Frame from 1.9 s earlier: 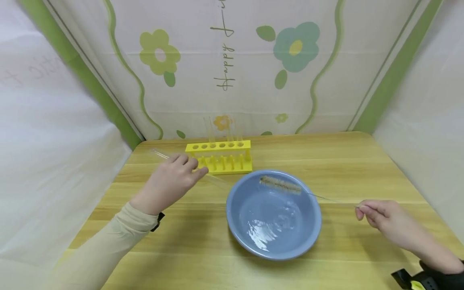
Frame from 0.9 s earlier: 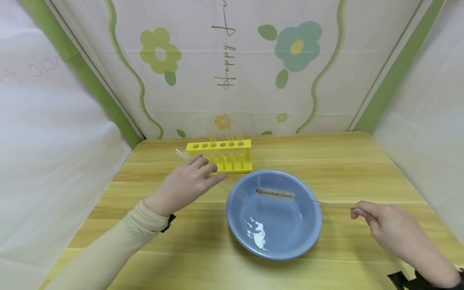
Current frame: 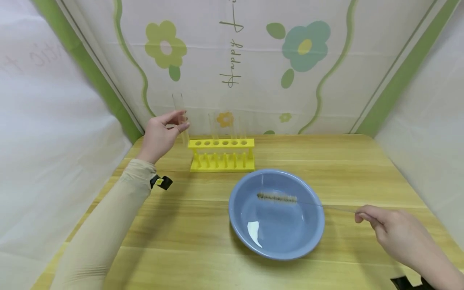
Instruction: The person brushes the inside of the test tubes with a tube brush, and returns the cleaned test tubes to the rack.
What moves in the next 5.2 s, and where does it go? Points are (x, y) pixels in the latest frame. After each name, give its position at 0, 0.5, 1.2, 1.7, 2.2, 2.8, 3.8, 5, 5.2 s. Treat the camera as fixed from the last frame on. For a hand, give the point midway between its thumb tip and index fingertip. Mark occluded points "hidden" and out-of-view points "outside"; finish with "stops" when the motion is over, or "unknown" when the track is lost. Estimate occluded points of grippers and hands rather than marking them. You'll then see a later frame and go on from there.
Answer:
wire-handled tube brush: (306, 201) (307, 207) (307, 208) (306, 209) (307, 209) (306, 210) (291, 208) stops
clear glass test tube: (181, 119) (185, 114) (190, 120) (193, 128) (194, 134) (196, 138) stops
left hand: (187, 118) (192, 111) (195, 117) (197, 124) (197, 130) (199, 135) (209, 126) (219, 135) (219, 134)
right hand: (364, 222) (365, 224) (366, 225) (364, 227) (363, 227) (362, 228) (340, 217) stops

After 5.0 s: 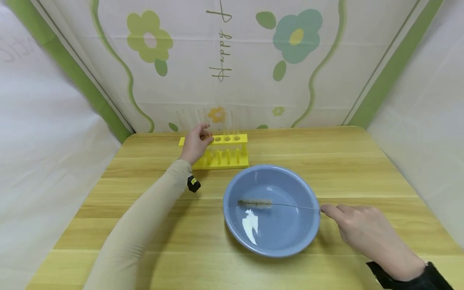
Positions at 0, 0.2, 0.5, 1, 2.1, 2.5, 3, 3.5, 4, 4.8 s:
wire-handled tube brush: (283, 205) (283, 205) (288, 205) (305, 190) (299, 190) (296, 192) (285, 197) (279, 192) (271, 194) (258, 191)
clear glass test tube: (207, 135) (205, 133) (201, 120) (207, 127) (206, 171) (212, 176) (211, 181) (214, 182) (215, 178) (227, 181)
left hand: (211, 131) (211, 130) (208, 118) (216, 128) (204, 166) (211, 174) (214, 179) (215, 175) (215, 172) (230, 175)
right hand: (336, 213) (339, 214) (342, 213) (361, 209) (359, 210) (358, 213) (350, 217) (339, 213) (327, 212) (316, 213)

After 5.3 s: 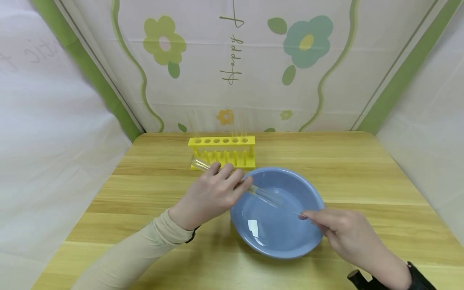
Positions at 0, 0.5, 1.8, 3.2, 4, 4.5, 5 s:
wire-handled tube brush: (257, 192) (253, 191) (252, 190) (253, 187) (257, 187) (260, 189) (267, 191)
clear glass test tube: (236, 183) (240, 184) (244, 189) (239, 184) (230, 179) (228, 177) (224, 175)
left hand: (241, 177) (244, 179) (244, 186) (240, 178) (232, 173) (230, 173) (228, 173)
right hand: (310, 221) (305, 220) (307, 196) (303, 214) (309, 215) (313, 215) (319, 217)

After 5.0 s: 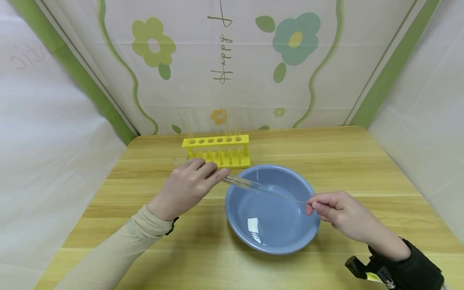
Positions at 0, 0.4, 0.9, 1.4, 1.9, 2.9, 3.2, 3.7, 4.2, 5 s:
wire-handled tube brush: (261, 188) (265, 190) (268, 191) (272, 194) (274, 196) (274, 200) (275, 202) (262, 208) (255, 202) (248, 195)
clear glass test tube: (218, 175) (216, 174) (215, 174) (216, 174) (216, 175) (212, 180) (213, 182) (230, 195) (232, 193) (235, 191)
left hand: (221, 172) (220, 172) (219, 173) (219, 173) (219, 173) (218, 177) (218, 179) (233, 189) (233, 187) (240, 185)
right hand: (312, 212) (316, 213) (321, 214) (324, 217) (328, 220) (338, 216) (343, 217) (329, 216) (319, 211) (307, 204)

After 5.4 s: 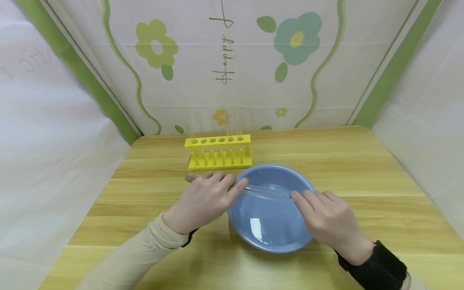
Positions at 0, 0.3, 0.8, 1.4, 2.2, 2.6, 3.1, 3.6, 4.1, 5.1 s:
wire-handled tube brush: (246, 188) (243, 188) (241, 188) (245, 186) (251, 186) (255, 186) (261, 188) (265, 190) (267, 191) (269, 193)
clear glass test tube: (234, 187) (233, 186) (231, 187) (228, 183) (218, 178) (214, 176) stops
left hand: (239, 182) (236, 182) (231, 181) (229, 178) (221, 175) stops
right hand: (305, 196) (299, 194) (289, 201) (292, 205) (301, 207) (306, 206) (314, 207) (319, 209) (322, 211) (323, 211)

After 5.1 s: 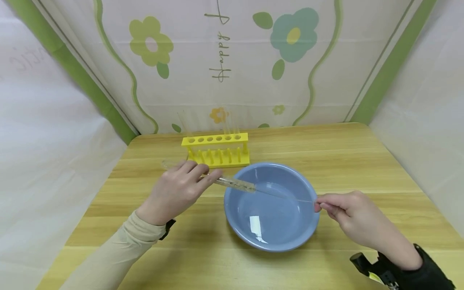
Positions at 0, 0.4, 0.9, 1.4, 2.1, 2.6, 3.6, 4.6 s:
wire-handled tube brush: (266, 192) (268, 193) (266, 193) (265, 192) (263, 192) (263, 193) (240, 197) (235, 189)
clear glass test tube: (207, 176) (208, 178) (205, 179) (205, 179) (204, 179) (204, 179) (229, 194) (225, 188)
left hand: (214, 174) (214, 175) (212, 176) (212, 176) (213, 175) (213, 175) (232, 188) (228, 184)
right hand: (321, 209) (325, 206) (325, 204) (326, 204) (328, 207) (325, 206) (297, 208) (289, 201)

